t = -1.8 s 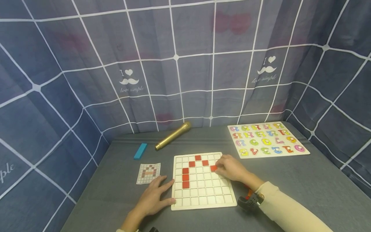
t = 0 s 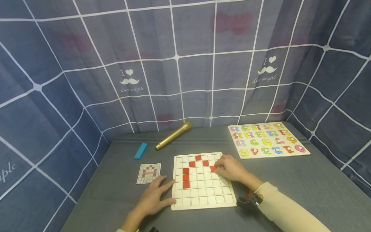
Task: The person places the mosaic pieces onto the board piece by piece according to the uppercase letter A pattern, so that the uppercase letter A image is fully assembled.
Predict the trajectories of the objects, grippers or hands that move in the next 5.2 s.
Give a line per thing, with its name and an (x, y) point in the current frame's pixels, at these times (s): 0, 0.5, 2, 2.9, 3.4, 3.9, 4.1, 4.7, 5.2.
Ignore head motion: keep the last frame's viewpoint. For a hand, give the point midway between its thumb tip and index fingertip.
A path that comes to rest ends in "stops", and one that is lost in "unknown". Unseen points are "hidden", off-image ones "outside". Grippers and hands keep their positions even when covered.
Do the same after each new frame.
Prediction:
red square mosaic tile: hidden (249, 183) (249, 182) (249, 182) (244, 178) (227, 175) (222, 176) (215, 175) (215, 175)
right hand: (214, 171) (223, 160) (250, 187) (252, 186) (247, 182) (230, 179) (224, 180) (217, 178) (217, 177)

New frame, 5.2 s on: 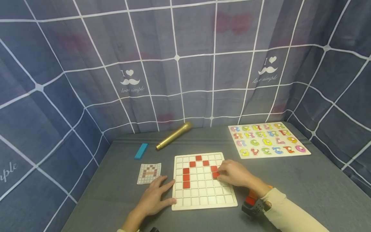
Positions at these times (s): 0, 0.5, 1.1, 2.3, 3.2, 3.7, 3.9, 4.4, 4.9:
right hand: (217, 178) (218, 177) (217, 176) (217, 177) (218, 177) (234, 177) (247, 185) (248, 206) (248, 203)

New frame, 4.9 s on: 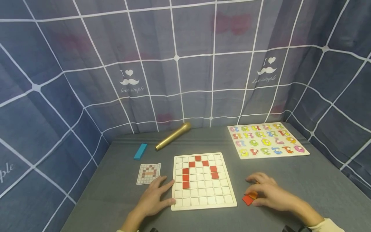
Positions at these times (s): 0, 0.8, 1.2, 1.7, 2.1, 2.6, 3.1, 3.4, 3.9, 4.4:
red square mosaic tile: (248, 200) (247, 192) (241, 182) (225, 178) (218, 181) stops
right hand: (248, 203) (249, 198) (243, 188) (226, 183) (219, 184) stops

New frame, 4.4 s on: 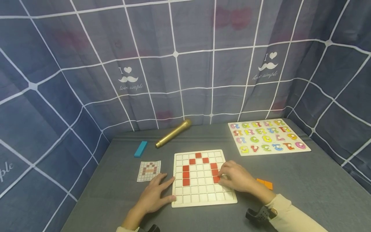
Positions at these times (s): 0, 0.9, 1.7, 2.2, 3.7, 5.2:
orange square mosaic tile: (269, 185) hidden (269, 186) (268, 181) (210, 170) (193, 174)
right hand: (218, 182) (264, 184) (269, 191) (268, 186) (210, 173) (194, 177)

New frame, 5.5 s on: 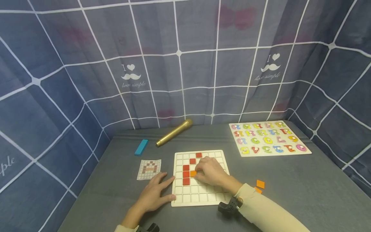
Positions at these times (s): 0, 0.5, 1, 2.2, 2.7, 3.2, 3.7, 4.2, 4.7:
right hand: (194, 177) (193, 177) (193, 176) (217, 174) (248, 182) (256, 185) (259, 188) (262, 189) (258, 184)

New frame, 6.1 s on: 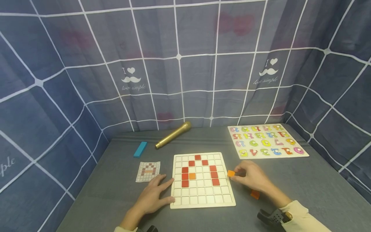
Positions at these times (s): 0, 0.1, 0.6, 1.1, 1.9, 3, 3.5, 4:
orange square mosaic tile: (231, 173) (230, 174) (219, 171) (206, 174) (200, 175) stops
right hand: (233, 177) (232, 177) (221, 174) (207, 177) (201, 179) stops

